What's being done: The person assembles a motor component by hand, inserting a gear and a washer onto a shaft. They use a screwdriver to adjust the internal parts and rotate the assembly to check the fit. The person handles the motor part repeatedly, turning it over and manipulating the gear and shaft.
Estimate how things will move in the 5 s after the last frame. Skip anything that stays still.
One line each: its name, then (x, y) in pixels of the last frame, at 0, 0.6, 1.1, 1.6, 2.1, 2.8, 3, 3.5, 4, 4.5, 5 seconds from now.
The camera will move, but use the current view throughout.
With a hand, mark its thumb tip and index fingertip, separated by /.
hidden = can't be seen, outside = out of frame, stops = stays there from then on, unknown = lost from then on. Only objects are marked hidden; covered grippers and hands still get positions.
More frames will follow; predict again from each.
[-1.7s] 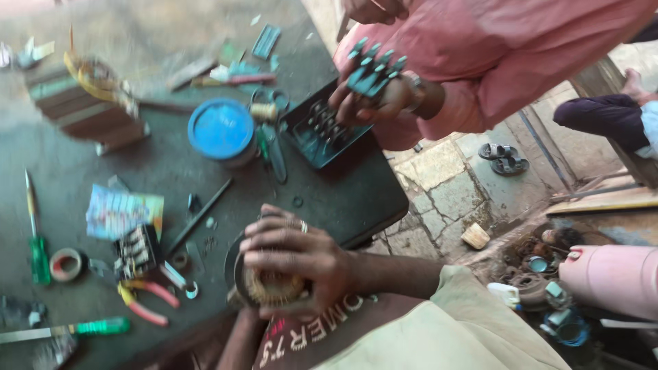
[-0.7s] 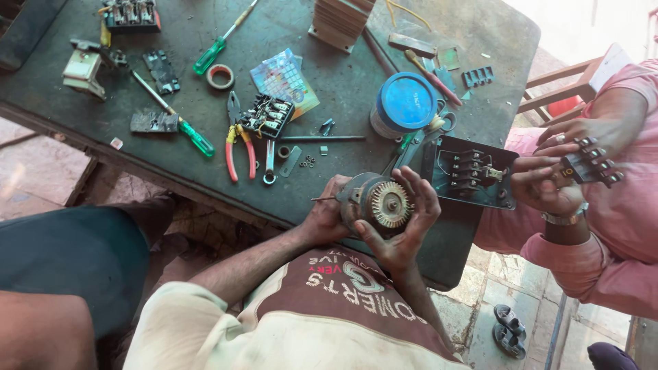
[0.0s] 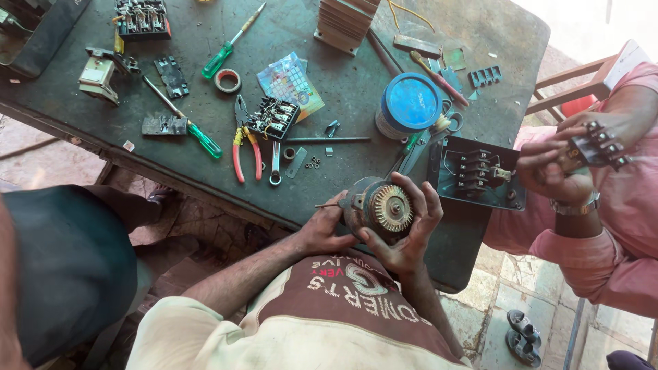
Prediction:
motor rotor assembly with brass gear: (373, 209) (396, 204) (392, 209) (385, 220) (380, 223) (367, 206) stops
small metal hex nut: hidden hidden hidden hidden (262, 170) (262, 170) (262, 170) (262, 170) (319, 182) outside (410, 251)
left hand: (362, 239)/(365, 203) (370, 230)/(361, 181) (354, 244)/(348, 184) (349, 253)/(349, 208) (344, 240)/(351, 204) (332, 226)/(329, 186) (270, 193)/(261, 178) (252, 174)/(253, 163) (319, 183)/(322, 179) (424, 350)/(438, 343) (410, 262)/(406, 226)
right hand: (361, 232)/(427, 184) (388, 235)/(454, 201) (411, 258)/(464, 205) (400, 248)/(427, 207) (443, 252)/(425, 213) (412, 220)/(425, 193) (417, 218)/(428, 194) (424, 222)/(433, 199) (435, 243)/(444, 216) (447, 273)/(453, 240) (436, 276)/(459, 258)

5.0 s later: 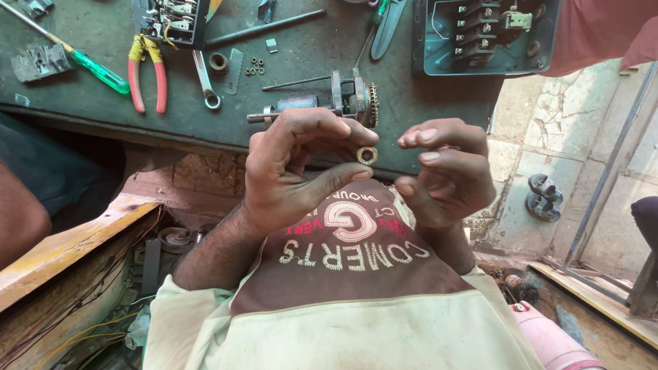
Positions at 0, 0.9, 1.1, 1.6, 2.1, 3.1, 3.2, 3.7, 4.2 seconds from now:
motor rotor assembly with brass gear: (331, 103) (331, 103) (331, 103) (331, 103) (330, 114) (323, 103) (320, 98) (284, 114) (295, 121)
small metal hex nut: (367, 155) hidden hidden hidden (394, 115) hidden hidden hidden (350, 141)
left hand: (360, 174)/(341, 127) (383, 151)/(379, 142) (373, 150)/(372, 132) (295, 154)/(278, 131) (309, 152)/(283, 102) (320, 132)/(292, 82) (316, 115)/(308, 75) (282, 116)/(267, 81) (268, 138)/(248, 114)
right hand: (397, 185)/(429, 156) (378, 154)/(394, 137) (396, 145)/(411, 127) (438, 127)/(449, 113) (396, 120)/(402, 104) (355, 122)/(351, 88) (329, 114)/(318, 91) (283, 116)/(284, 110) (344, 83)/(343, 64)

